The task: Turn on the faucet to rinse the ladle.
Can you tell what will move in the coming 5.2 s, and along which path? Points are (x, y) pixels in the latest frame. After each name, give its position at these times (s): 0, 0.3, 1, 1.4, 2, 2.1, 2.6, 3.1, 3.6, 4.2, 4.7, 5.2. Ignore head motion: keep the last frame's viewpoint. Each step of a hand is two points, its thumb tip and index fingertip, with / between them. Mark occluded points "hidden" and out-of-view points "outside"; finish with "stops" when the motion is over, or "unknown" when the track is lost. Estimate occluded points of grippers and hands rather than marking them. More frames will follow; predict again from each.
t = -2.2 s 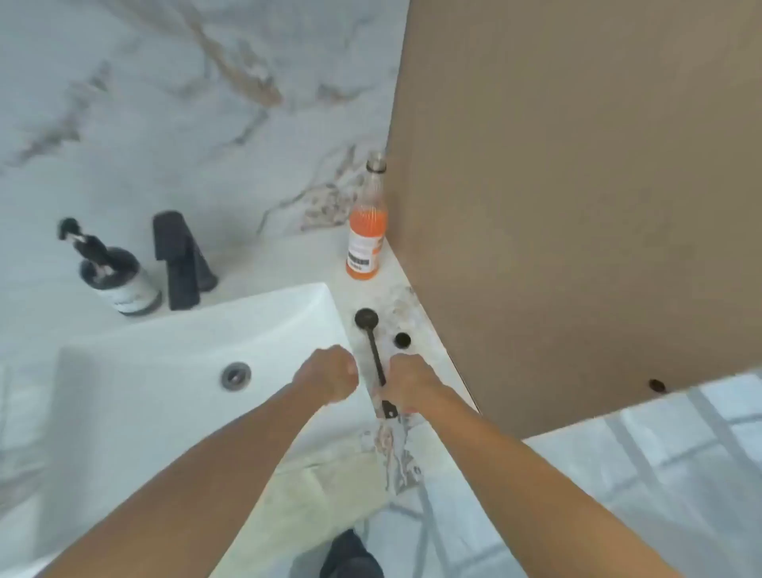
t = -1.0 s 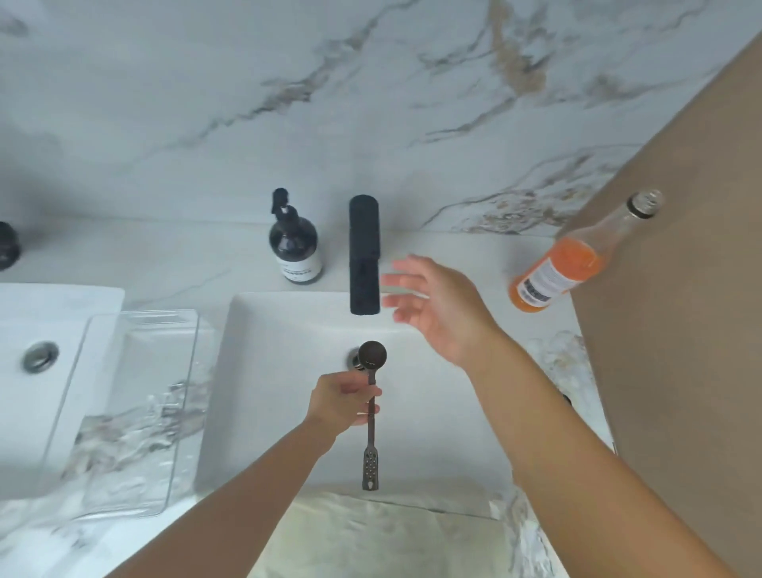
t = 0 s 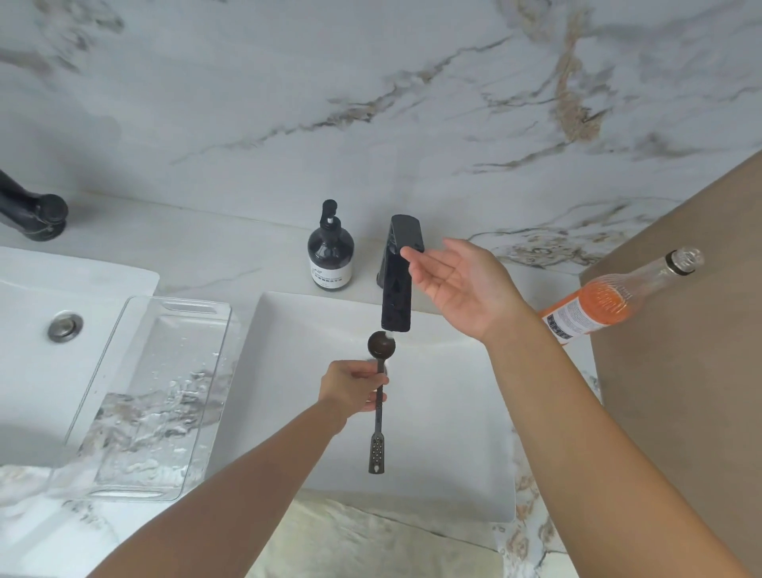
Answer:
dark long-handled ladle: (379, 402) (379, 404) (368, 405) (389, 395) (408, 346) (413, 341) (440, 319) (420, 304) (402, 329) (387, 344) (381, 357) (356, 366)
left hand: (384, 382)/(387, 375) (384, 383)/(385, 376) (380, 337)/(388, 356) (387, 353)/(397, 353) (388, 338)/(391, 348) (394, 341)/(393, 356) (399, 353)/(412, 355) (388, 359)/(385, 368) (388, 358)/(387, 368) (350, 382)/(355, 377) (347, 395)/(345, 401) (324, 405)/(322, 408)
right hand: (438, 243)/(416, 254) (419, 324)/(414, 319) (384, 336)/(384, 341) (387, 340)/(382, 341) (411, 348)/(416, 359) (416, 339)/(426, 347) (416, 339)/(416, 340) (406, 329)/(401, 335) (398, 342)/(395, 343) (389, 336)/(384, 343) (396, 339)/(395, 340) (380, 341)/(380, 340)

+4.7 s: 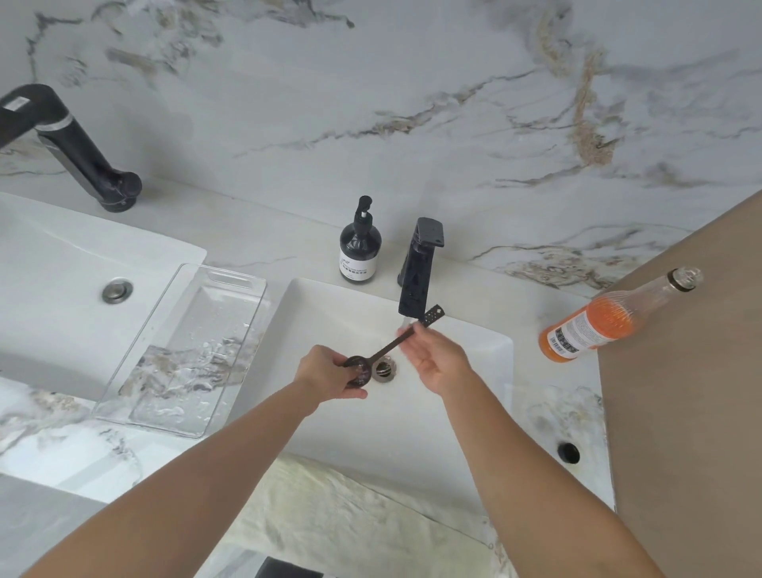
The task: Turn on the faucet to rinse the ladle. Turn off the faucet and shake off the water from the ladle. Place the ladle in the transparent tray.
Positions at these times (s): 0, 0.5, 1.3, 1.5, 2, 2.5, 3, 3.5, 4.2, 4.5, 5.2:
dark long-handled ladle: (394, 343) (370, 347) (369, 356) (368, 355) (393, 359) (450, 341) (437, 353) (442, 361) (382, 390) (360, 383) (163, 311)
left hand: (359, 374)/(356, 379) (336, 380)/(334, 382) (334, 392)/(332, 392) (329, 391)/(330, 393) (352, 380)/(351, 382) (402, 376)/(411, 372) (387, 363)/(413, 371) (395, 357)/(408, 366) (367, 315)/(380, 313) (346, 315)/(349, 312) (181, 232)/(171, 234)
right hand: (409, 328)/(408, 329) (395, 328)/(394, 327) (447, 251)/(426, 235) (445, 271)/(423, 253) (459, 342)/(455, 334) (503, 307)/(498, 310) (474, 337)/(471, 348) (479, 354)/(475, 359) (419, 464)/(404, 464) (398, 439)/(383, 446) (157, 382)/(160, 377)

